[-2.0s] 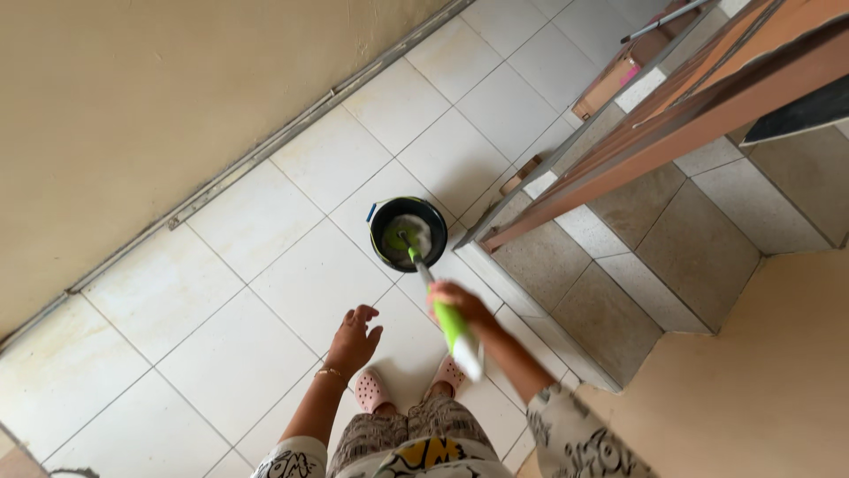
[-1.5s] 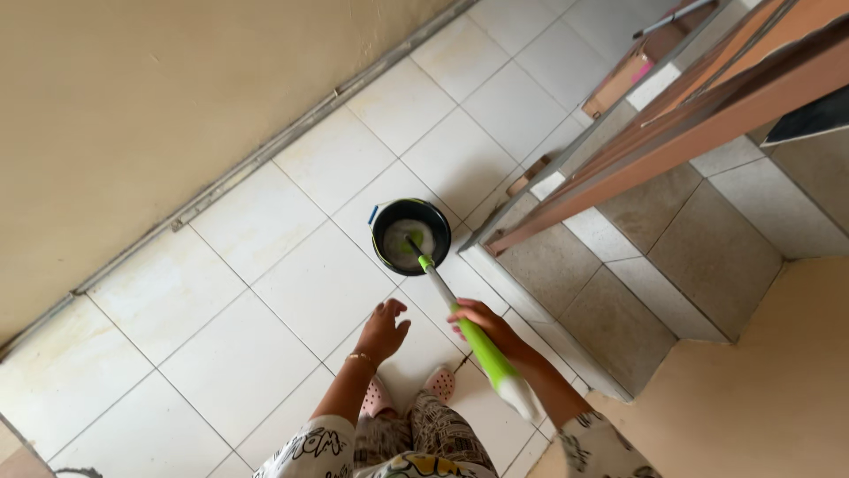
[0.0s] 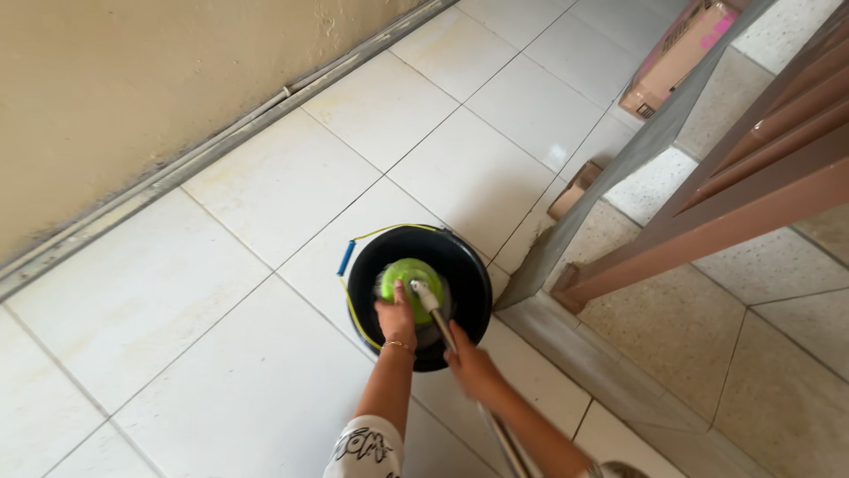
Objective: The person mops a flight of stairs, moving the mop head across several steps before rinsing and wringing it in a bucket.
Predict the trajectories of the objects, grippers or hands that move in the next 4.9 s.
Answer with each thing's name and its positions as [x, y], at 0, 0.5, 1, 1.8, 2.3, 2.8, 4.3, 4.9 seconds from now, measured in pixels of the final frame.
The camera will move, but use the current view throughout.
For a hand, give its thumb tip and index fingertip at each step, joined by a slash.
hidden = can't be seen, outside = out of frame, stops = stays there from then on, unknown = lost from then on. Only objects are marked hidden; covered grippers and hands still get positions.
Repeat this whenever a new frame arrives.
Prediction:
green spin mop with metal pole: [450, 340] [471, 340] [433, 328] [437, 325] [447, 348] [436, 328] [458, 381] [448, 389]
left hand: [399, 279]/[384, 300] [411, 275]/[408, 285] [390, 323]/[392, 316] [384, 306]/[386, 285] [383, 308]/[386, 294] [381, 307]/[385, 290] [418, 281]/[416, 281] [421, 274]/[409, 286]
right hand: [445, 351]/[453, 319] [474, 357]/[469, 325] [444, 339]/[434, 310] [447, 333]/[435, 303] [430, 333]/[433, 306] [444, 333]/[434, 307] [434, 268]/[415, 267] [426, 274]/[424, 287]

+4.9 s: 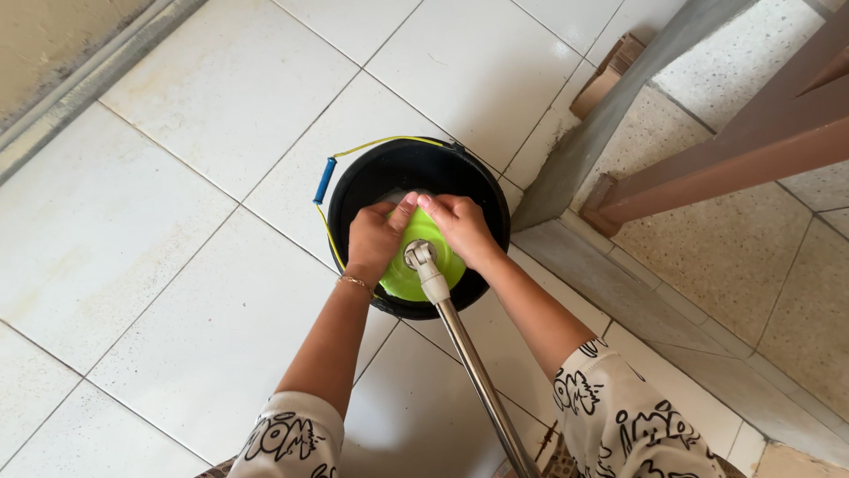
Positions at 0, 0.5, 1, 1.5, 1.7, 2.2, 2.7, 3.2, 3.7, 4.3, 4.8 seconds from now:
green spin mop with metal pole: [455, 332] [458, 324] [455, 320] [448, 316] [448, 319] [457, 307] [450, 308] [447, 317] [455, 327] [449, 308] [536, 341]
left hand: [416, 198]/[403, 213] [388, 195]/[400, 216] [368, 202]/[374, 200] [364, 198]/[383, 211] [358, 211]/[385, 224] [366, 225]/[387, 211] [357, 218]/[393, 212] [364, 208]/[388, 213] [399, 195]/[406, 200] [344, 177]/[363, 186] [500, 287]/[506, 306]
right hand: [422, 198]/[421, 213] [456, 212]/[443, 201] [444, 183]/[445, 208] [451, 218]/[444, 208] [447, 210]/[435, 213] [463, 183]/[451, 215] [450, 204]/[438, 213] [449, 220]/[448, 203] [430, 187]/[428, 210] [462, 263]/[450, 263] [568, 375]/[562, 332]

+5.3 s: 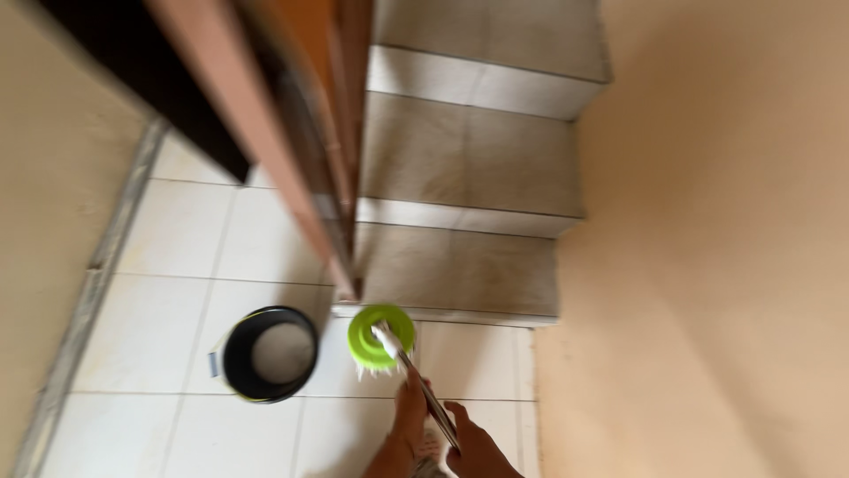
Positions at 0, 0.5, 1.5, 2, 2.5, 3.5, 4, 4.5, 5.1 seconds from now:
green spin mop with metal pole: [417, 381] [514, 270] outside outside outside outside outside outside outside
left hand: [411, 371]/[429, 386] [494, 229]/[501, 246] outside outside outside outside outside outside outside
right hand: [456, 451]/[451, 406] [562, 394]/[573, 345] outside outside outside outside outside outside outside

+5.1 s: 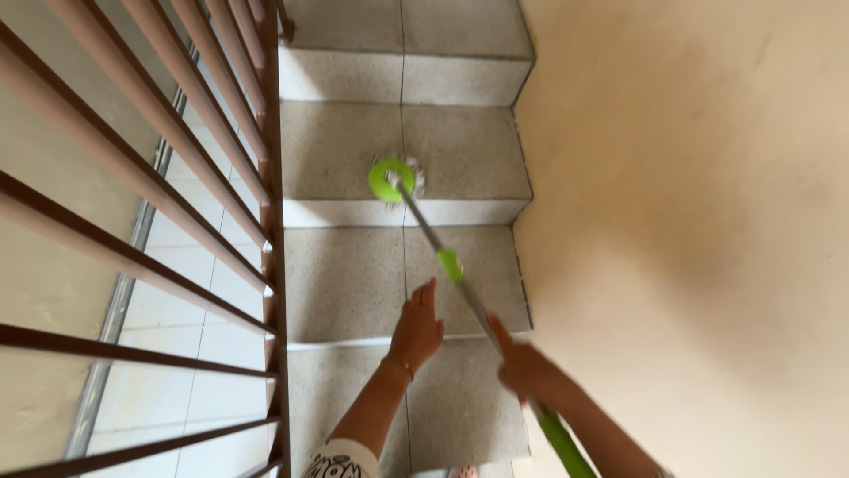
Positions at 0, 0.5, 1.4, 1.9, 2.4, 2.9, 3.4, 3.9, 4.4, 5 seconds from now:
green spin mop with metal pole: [468, 295] [394, 212] [364, 214] [367, 258] [337, 220] [341, 204] [435, 194] [508, 199] [341, 195] [446, 196]
left hand: [440, 321]/[428, 278] [378, 321]/[360, 280] [370, 232]/[373, 216] [396, 281]/[394, 284] [366, 243]/[353, 236] [351, 208]/[346, 205] [447, 209]/[444, 199] [511, 212]/[515, 206] [353, 208]/[354, 201] [456, 225]/[461, 211]
right hand: [492, 329]/[489, 279] [405, 253]/[407, 210] [383, 260]/[379, 214] [410, 323]/[396, 277] [371, 267]/[366, 222] [370, 252]/[358, 212] [458, 245]/[455, 204] [513, 237]/[520, 202] [357, 236]/[357, 198] [469, 249]/[466, 207]

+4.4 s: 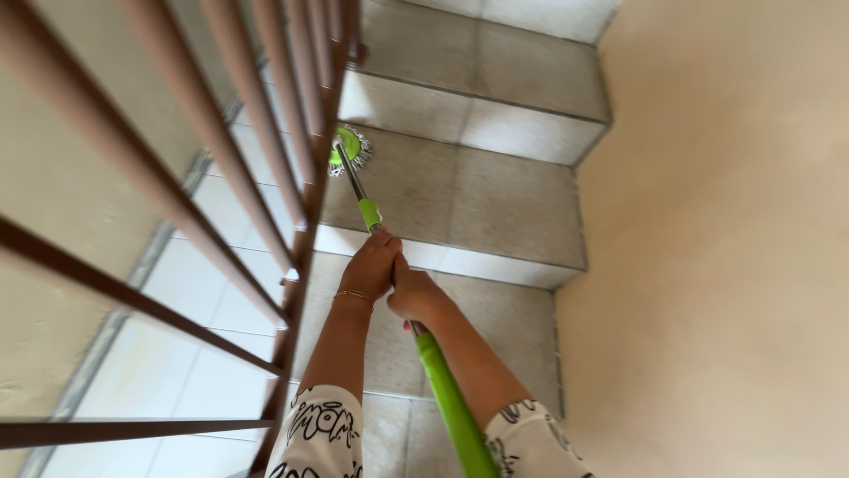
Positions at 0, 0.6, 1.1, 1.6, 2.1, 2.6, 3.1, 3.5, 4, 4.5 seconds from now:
green spin mop with metal pole: [385, 246] [498, 264] [604, 320] [586, 413] [403, 401] [389, 417] [464, 405] [461, 401] [509, 358] [495, 331]
left hand: [394, 260]/[396, 252] [501, 295]/[509, 282] [603, 362]/[604, 358] [594, 464]/[589, 459] [417, 419]/[411, 418] [403, 423]/[392, 416] [471, 410]/[468, 407] [469, 408]/[464, 406] [503, 351]/[483, 344] [478, 326]/[468, 322]
right hand: [396, 299]/[402, 252] [519, 334]/[521, 283] [637, 382]/[643, 332] outside/[643, 467] outside/[432, 423] outside/[421, 448] outside/[507, 457] outside/[493, 438] outside/[778, 450] [731, 339]/[725, 345]

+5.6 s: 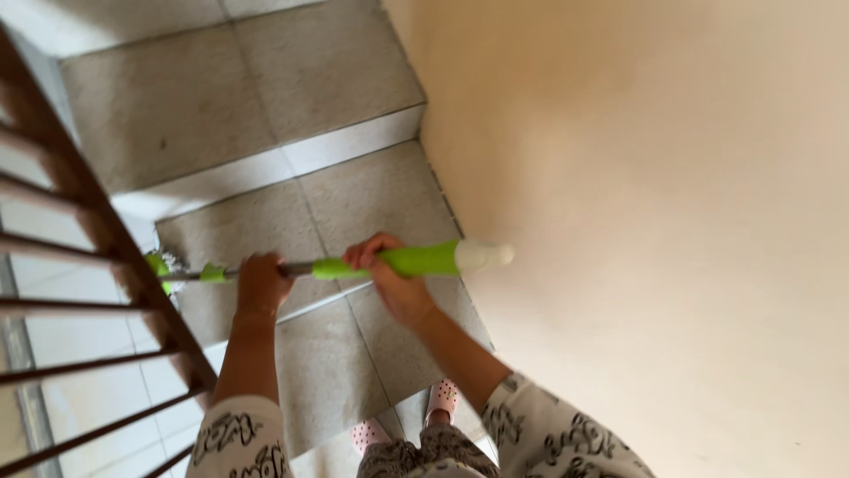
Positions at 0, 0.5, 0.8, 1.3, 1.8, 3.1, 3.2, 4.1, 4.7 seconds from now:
green spin mop with metal pole: [285, 270] [454, 216] [398, 246] [356, 266] [311, 280] [359, 287] [317, 297] [450, 262] [503, 221]
left hand: [294, 266]/[285, 267] [436, 221]/[421, 225] [375, 247]/[364, 255] [348, 272]/[336, 269] [301, 277]/[295, 271] [342, 289]/[333, 288] [303, 298]/[288, 294] [433, 244]/[429, 243] [499, 216]/[486, 216]
right hand: [368, 257]/[373, 256] [659, 158]/[649, 175] [563, 191]/[549, 209] [390, 239]/[395, 251] [342, 274]/[345, 279] [410, 276]/[407, 288] [368, 291]/[370, 299] [505, 282]/[499, 289] [550, 244]/[549, 250]

